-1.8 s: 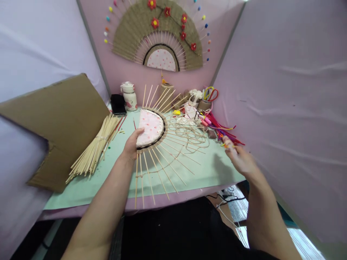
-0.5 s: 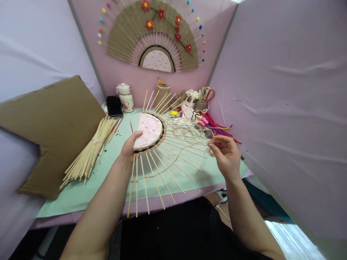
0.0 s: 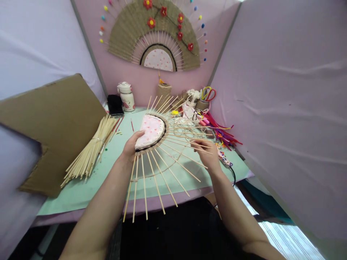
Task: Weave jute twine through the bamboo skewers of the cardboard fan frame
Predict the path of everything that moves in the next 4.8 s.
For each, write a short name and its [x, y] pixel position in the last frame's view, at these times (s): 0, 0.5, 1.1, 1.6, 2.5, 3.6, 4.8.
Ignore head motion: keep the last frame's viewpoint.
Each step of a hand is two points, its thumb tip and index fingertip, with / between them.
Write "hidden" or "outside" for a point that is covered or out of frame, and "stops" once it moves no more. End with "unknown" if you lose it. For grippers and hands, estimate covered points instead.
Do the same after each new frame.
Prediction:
right hand: [192, 143]/[192, 142] [190, 138]/[190, 140] [190, 139]/[189, 140] [197, 140]/[196, 137] [194, 144]/[197, 137] [193, 136]/[194, 136] [189, 140]/[192, 139]

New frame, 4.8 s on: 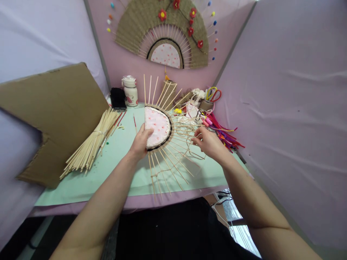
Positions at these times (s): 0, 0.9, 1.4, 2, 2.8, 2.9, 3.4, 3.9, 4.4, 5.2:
cardboard fan frame with bamboo skewers: [164, 133] [165, 133] [164, 133] [164, 133] [161, 133] [159, 132] [154, 131] [155, 132] [155, 135] [152, 140]
floral patterned hot glue gun: [227, 157] [227, 157] [227, 157] [227, 157] [227, 157] [227, 157] [222, 152] [237, 146] [210, 127] [189, 123]
left hand: [154, 130]/[154, 123] [154, 130]/[154, 123] [154, 130]/[154, 123] [153, 129]/[153, 122] [150, 128]/[155, 124] [149, 127]/[156, 124] [144, 125]/[152, 125] [145, 125]/[152, 125] [153, 131]/[162, 129] [156, 135]/[166, 133]
right hand: [193, 139]/[196, 138] [193, 140]/[196, 138] [193, 140]/[195, 138] [197, 137]/[202, 137] [177, 152]/[173, 138] [183, 152]/[184, 133] [217, 156]/[222, 151] [233, 151]/[231, 150] [201, 133]/[192, 136] [180, 130]/[177, 140]

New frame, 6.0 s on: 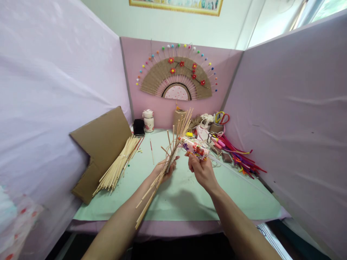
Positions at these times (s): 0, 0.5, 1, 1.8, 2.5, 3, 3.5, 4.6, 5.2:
cardboard fan frame with bamboo skewers: [167, 162] [167, 163] [170, 159] [178, 161] [181, 161] [182, 161] [179, 160] stops
floral patterned hot glue gun: [195, 149] [195, 149] [221, 154] [249, 192] stops
jute twine strand: [204, 154] [204, 154] [204, 154] [196, 151] [202, 154] [204, 152] [202, 153] [206, 154] [207, 154]
left hand: [171, 158]/[179, 157] [171, 158]/[180, 157] [170, 156]/[177, 155] [172, 155]/[176, 157] [172, 154]/[177, 154] [171, 154]/[175, 154] [169, 152]/[172, 152] stops
right hand: [190, 154]/[187, 161] [190, 154]/[187, 161] [214, 159]/[215, 165] [195, 158]/[194, 148] [206, 151]/[206, 152] [206, 150]/[205, 151] [204, 152]/[204, 153] [211, 152]/[214, 153] [225, 151]/[227, 148]

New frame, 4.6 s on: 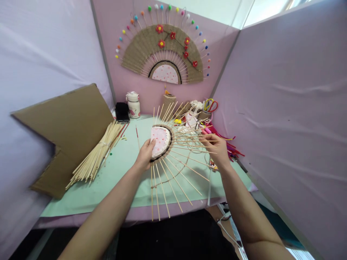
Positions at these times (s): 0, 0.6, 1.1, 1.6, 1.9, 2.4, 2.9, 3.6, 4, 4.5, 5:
cardboard fan frame with bamboo skewers: [166, 148] [166, 148] [167, 149] [168, 150] [167, 149] [166, 147] [168, 148] [168, 148] [168, 149] [154, 160] [152, 162]
left hand: [156, 139]/[158, 139] [156, 139]/[158, 140] [158, 139]/[159, 141] [159, 140]/[160, 142] [157, 140]/[157, 139] [155, 139]/[155, 137] [157, 140]/[156, 137] [158, 140]/[157, 139] [158, 140]/[157, 138] [143, 149]/[140, 148] [142, 152]/[138, 151]
right hand: [200, 138]/[201, 140] [213, 137]/[215, 135] [213, 134]/[214, 134] [196, 135]/[198, 135] [201, 137]/[202, 137] [205, 153]/[204, 151] [201, 156]/[196, 149] [204, 155]/[199, 149] [204, 156]/[199, 150] [202, 157]/[201, 154] [181, 168]/[174, 166]

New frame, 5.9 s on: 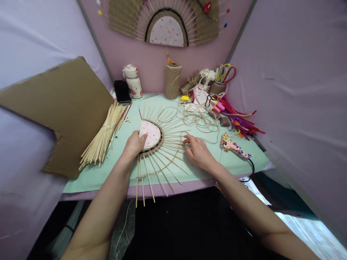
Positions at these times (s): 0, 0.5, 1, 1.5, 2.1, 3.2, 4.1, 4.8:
floral patterned hot glue gun: [232, 145] [232, 145] [232, 145] [232, 145] [232, 145] [232, 145] hidden [205, 145]
left hand: [146, 134]/[142, 133] [146, 134]/[142, 133] [145, 134]/[141, 132] [145, 133]/[145, 134] [147, 130]/[147, 131] [146, 130]/[145, 130] [145, 130]/[144, 129] [146, 132]/[142, 126]
right hand: [187, 147]/[182, 138] [189, 145]/[184, 135] [209, 138]/[208, 129] [227, 147]/[234, 135] [187, 141]/[184, 141] [210, 142]/[211, 133] unknown

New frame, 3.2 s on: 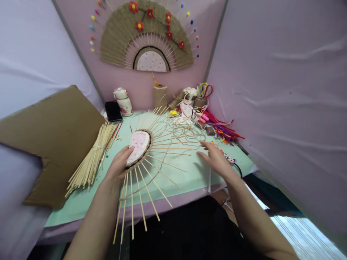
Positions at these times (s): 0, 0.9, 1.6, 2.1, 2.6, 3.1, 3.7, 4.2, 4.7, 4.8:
floral patterned hot glue gun: [228, 158] hidden [187, 157] [186, 157] [186, 157] [187, 157] [189, 157] [193, 152] [209, 146] [216, 142]

